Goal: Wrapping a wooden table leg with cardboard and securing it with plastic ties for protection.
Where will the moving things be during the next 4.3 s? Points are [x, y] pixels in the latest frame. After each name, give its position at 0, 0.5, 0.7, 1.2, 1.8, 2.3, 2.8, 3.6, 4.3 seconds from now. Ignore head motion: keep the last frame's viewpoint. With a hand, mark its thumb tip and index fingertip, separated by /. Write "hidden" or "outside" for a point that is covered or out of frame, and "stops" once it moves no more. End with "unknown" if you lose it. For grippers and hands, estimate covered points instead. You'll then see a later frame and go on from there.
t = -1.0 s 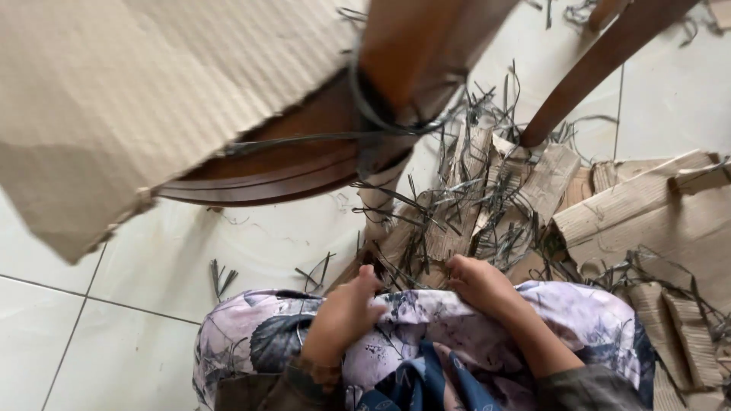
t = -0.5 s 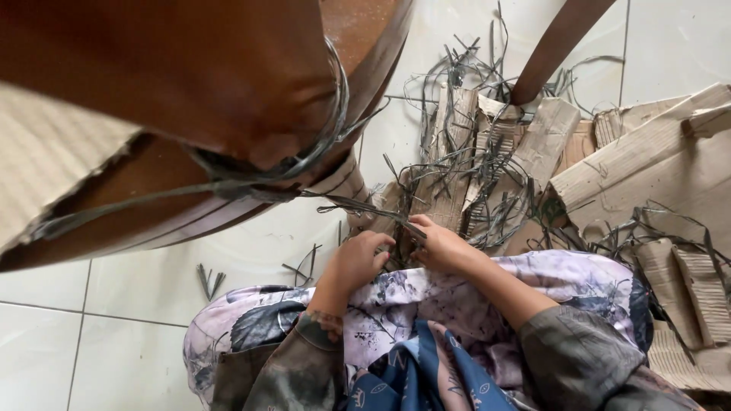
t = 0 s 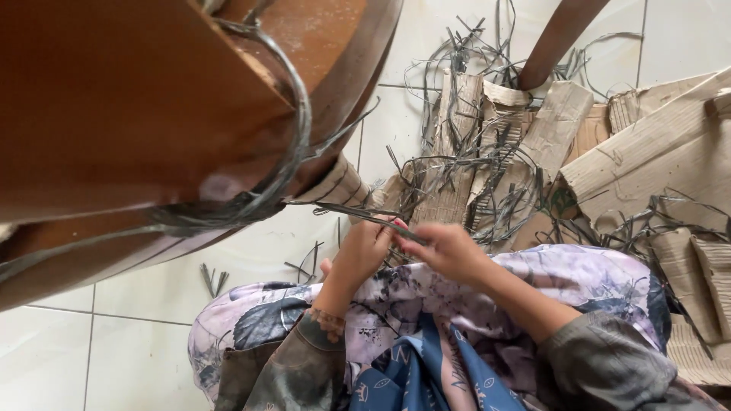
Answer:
dark plastic tie strip: [404, 233] [450, 174] [471, 150] [454, 111] [371, 169] [367, 215] [370, 225] [373, 223] [364, 233]
left hand: [400, 221]/[408, 232] [380, 256]/[371, 248] [328, 223]/[318, 212] [312, 202]/[313, 194] [337, 200]/[332, 206] [361, 227]/[356, 224] [380, 213]/[374, 213] [375, 230]/[372, 225] [348, 215]/[356, 227]
right hand: [410, 252]/[408, 246] [451, 185]/[440, 181] [488, 164]/[476, 157] [485, 124]/[476, 120] [369, 169]/[362, 167] [379, 198]/[380, 195] [372, 232]/[373, 231] [369, 218]/[379, 217] [372, 232]/[385, 237]

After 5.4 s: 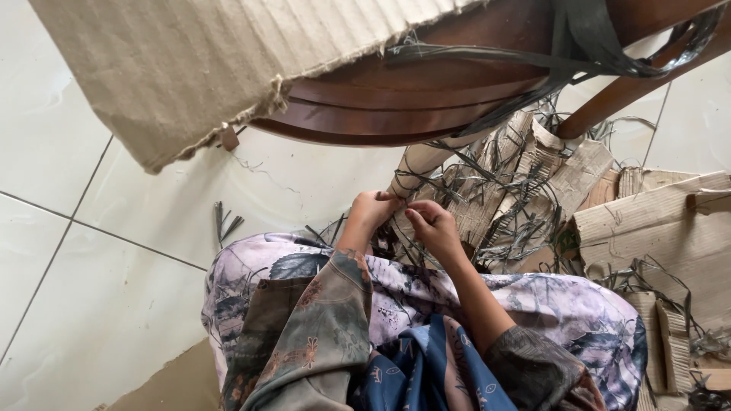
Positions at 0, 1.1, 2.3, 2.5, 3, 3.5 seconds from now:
left hand: [403, 204]/[398, 199] [404, 208]/[398, 199] [399, 206]/[394, 205] [400, 208]/[398, 203] [399, 207]/[402, 204] [389, 197]/[388, 196]
right hand: [410, 211]/[407, 208] [400, 208]/[399, 206] [406, 207]/[412, 195] [406, 207]/[413, 196] [406, 208]/[413, 198] [424, 207]/[425, 201]

